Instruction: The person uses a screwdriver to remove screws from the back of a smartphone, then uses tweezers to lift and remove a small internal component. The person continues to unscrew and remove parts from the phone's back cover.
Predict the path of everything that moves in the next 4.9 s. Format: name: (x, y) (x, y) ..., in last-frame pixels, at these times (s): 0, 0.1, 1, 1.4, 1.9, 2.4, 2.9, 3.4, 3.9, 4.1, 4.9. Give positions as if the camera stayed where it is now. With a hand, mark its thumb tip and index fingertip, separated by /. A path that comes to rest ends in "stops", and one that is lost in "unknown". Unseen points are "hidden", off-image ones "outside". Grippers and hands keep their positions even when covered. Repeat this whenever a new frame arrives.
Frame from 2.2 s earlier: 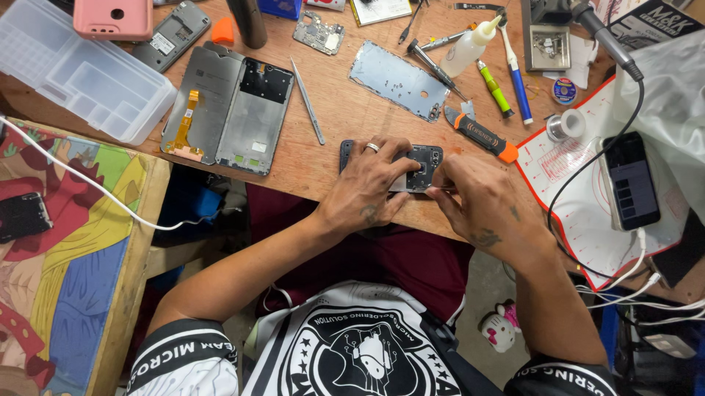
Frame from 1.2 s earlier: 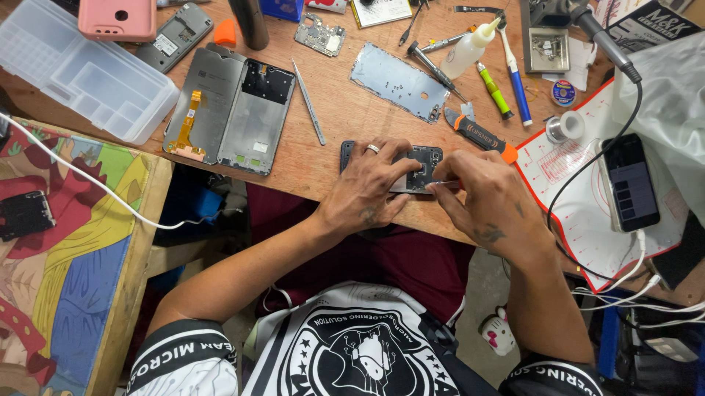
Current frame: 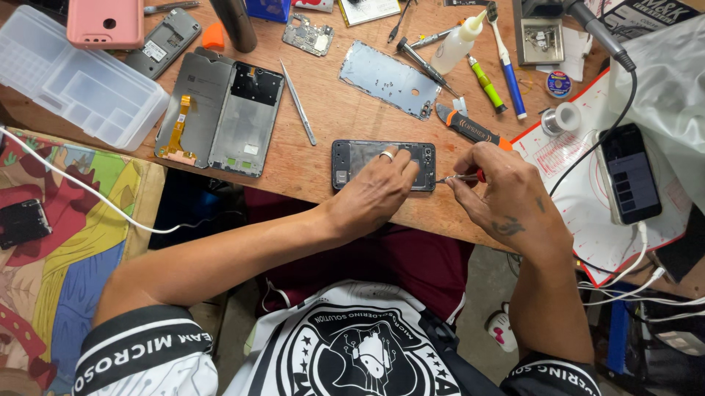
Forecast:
silver precision screwdriver with red cap: (463, 178) (462, 178) (465, 176) (468, 176) (468, 171) (459, 177) (465, 173) (476, 172) (493, 176) (492, 178) (484, 165)
left hand: (394, 186)/(402, 179) (390, 177)/(400, 173) (415, 164)/(416, 142) (422, 198)/(429, 162) (422, 198)/(429, 162) (421, 198)/(430, 162) (421, 198)/(428, 162) (430, 188)/(428, 179) (437, 185)/(429, 184) (432, 186)/(430, 182) (402, 91)/(407, 100)
right hand: (450, 182)/(464, 170) (451, 181)/(465, 170) (443, 173)/(466, 170) (442, 174)/(466, 173) (446, 176)/(470, 164) (448, 183)/(459, 158) (446, 178)/(463, 162) (463, 175)/(478, 163) (478, 178)/(495, 169) (477, 178)/(495, 169) (467, 165)/(485, 154)

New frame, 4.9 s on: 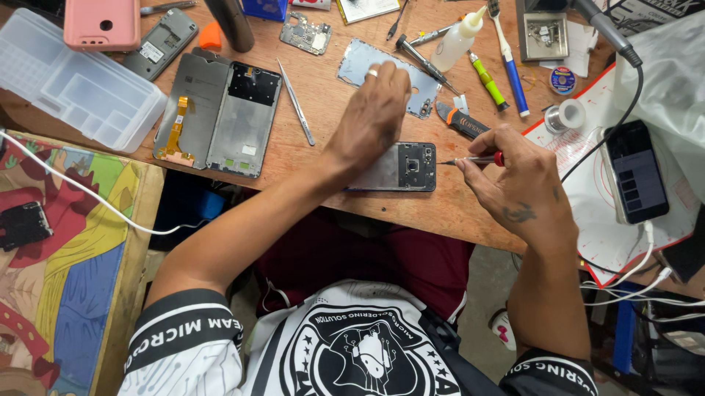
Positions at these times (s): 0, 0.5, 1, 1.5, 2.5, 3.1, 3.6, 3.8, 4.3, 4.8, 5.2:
silver precision screwdriver with red cap: (476, 161) (461, 157) (453, 160) (453, 152) (455, 155) (465, 148) stops
left hand: (394, 89)/(399, 98) (385, 94)/(398, 86) (422, 200)/(424, 132) (416, 202)/(417, 140) (418, 180)/(416, 154) (422, 164)/(409, 165) (412, 173)/(418, 159) (411, 170)/(417, 155) (386, 74)/(387, 82) (391, 69)/(383, 73) (415, 137)/(409, 111)
right hand: (459, 161)/(477, 150) (445, 155)/(463, 148) (445, 167)/(439, 146) (431, 157)/(451, 139) (446, 158)/(456, 149) (457, 149)/(468, 141) (450, 144)/(465, 138) stops

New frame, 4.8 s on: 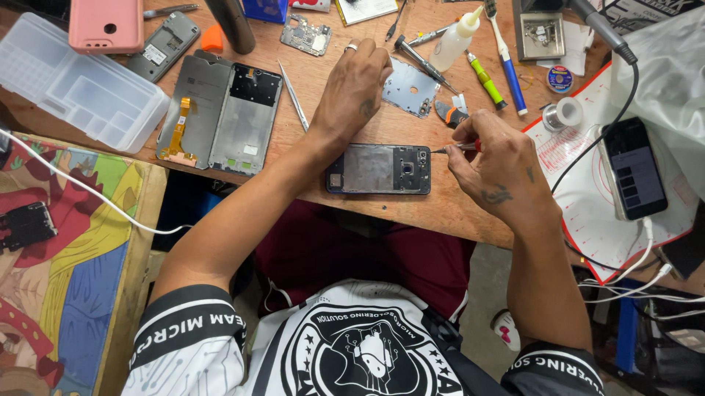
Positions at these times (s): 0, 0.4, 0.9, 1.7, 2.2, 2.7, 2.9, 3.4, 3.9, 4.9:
silver precision screwdriver with red cap: (460, 148) (459, 146) (455, 143) (446, 144) (447, 144) (455, 144) (458, 141) (469, 145) (476, 148) (479, 149)
left hand: (389, 69)/(381, 73) (413, 136)/(407, 111) (418, 206)/(415, 143) (418, 205)/(415, 144) (418, 207)/(415, 144) (419, 206)/(414, 143) (419, 205)/(415, 143) (426, 161)/(421, 149) (425, 154)/(424, 150) (422, 155)/(426, 145)
right hand: (448, 147)/(462, 138) (447, 143)/(462, 137) (441, 134)/(456, 132) (430, 149)/(452, 124) (440, 147)/(448, 124) (442, 149)/(457, 126) (440, 147)/(460, 123) (452, 147)/(471, 134) (459, 150)/(479, 137) (462, 150)/(483, 136)

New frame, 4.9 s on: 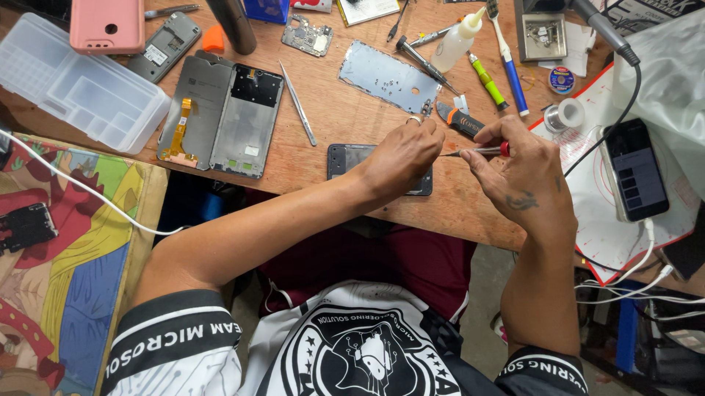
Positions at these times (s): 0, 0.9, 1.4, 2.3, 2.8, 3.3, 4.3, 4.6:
silver precision screwdriver with red cap: (480, 152) (466, 154) (465, 153) (459, 150) (478, 145) (484, 150) (490, 162) (492, 160)
left hand: (423, 157)/(427, 147) (419, 149)/(418, 147) (417, 150)/(416, 150) (417, 153)/(421, 145) (418, 153)/(418, 150) (423, 153)/(429, 148) (422, 161)/(429, 148) (431, 182)/(428, 151)
right hand: (462, 153)/(484, 139) (453, 155)/(467, 143) (452, 153)/(468, 142) (447, 152)/(460, 137) (460, 146)/(475, 139) (464, 149)/(483, 141) (474, 159)/(500, 146) (485, 154)/(520, 140)

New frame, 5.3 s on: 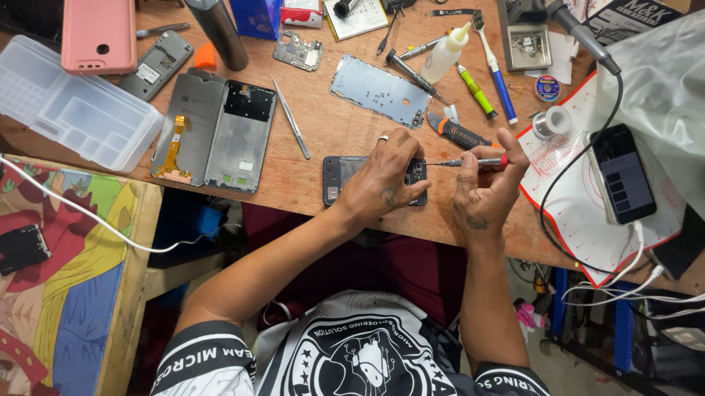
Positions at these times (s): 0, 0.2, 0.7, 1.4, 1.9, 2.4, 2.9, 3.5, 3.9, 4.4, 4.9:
silver precision screwdriver with red cap: (474, 163) (474, 161) (479, 160) (498, 166) (503, 166) (500, 165) (494, 165) (478, 163) (470, 162) (459, 159) (488, 164)
left hand: (427, 188)/(416, 158) (428, 186)/(418, 157) (421, 168)/(419, 163) (416, 175)/(423, 156) (417, 171)/(418, 168) (433, 179)/(429, 167) (430, 173)/(425, 159) (425, 182)/(424, 151) (425, 185)/(423, 154) (425, 185)/(423, 152) (418, 169)/(425, 161)
right hand: (466, 148)/(504, 120) (466, 152)/(502, 127) (472, 149)/(499, 134) (483, 153)/(510, 139) (483, 154)/(511, 140) (481, 155)/(510, 140) (480, 155)/(511, 139) (462, 156)/(493, 132) (455, 154)/(484, 127) (450, 158)/(471, 118) (470, 162)/(499, 122)

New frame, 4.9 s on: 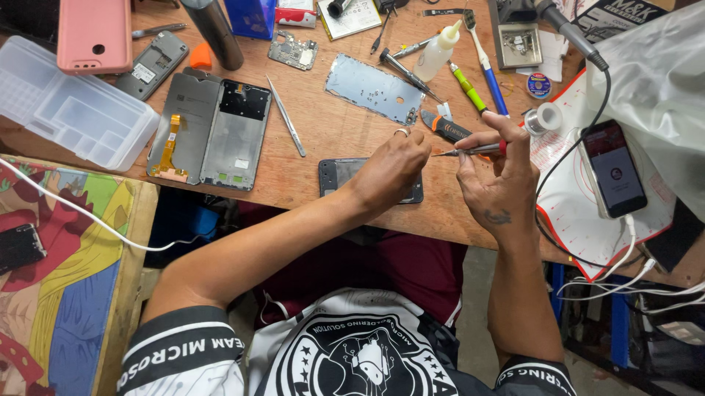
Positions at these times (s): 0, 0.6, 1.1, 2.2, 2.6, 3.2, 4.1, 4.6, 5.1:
black smartphone with back cover removed: (370, 180) (370, 180) (370, 180) (384, 134) (407, 146) (403, 150) (396, 173) (399, 174) (409, 165)
silver precision screwdriver with red cap: (474, 151) (479, 156) (488, 143) (441, 131) stops
left hand: (412, 164)/(418, 156) (405, 164)/(409, 156) (368, 88)/(379, 86) (392, 159)/(359, 124) (398, 200)/(401, 157) (388, 199)/(389, 179) (379, 138)/(381, 139) (376, 144)/(377, 146) (377, 142)/(376, 147)
right hand: (462, 156)/(488, 115) (460, 160)/(488, 122) (458, 146)/(487, 116) (415, 191)/(435, 156) (408, 155)/(386, 132) (385, 169)/(412, 109) (376, 192)/(400, 127) (372, 202)/(412, 128) (384, 192)/(444, 123)

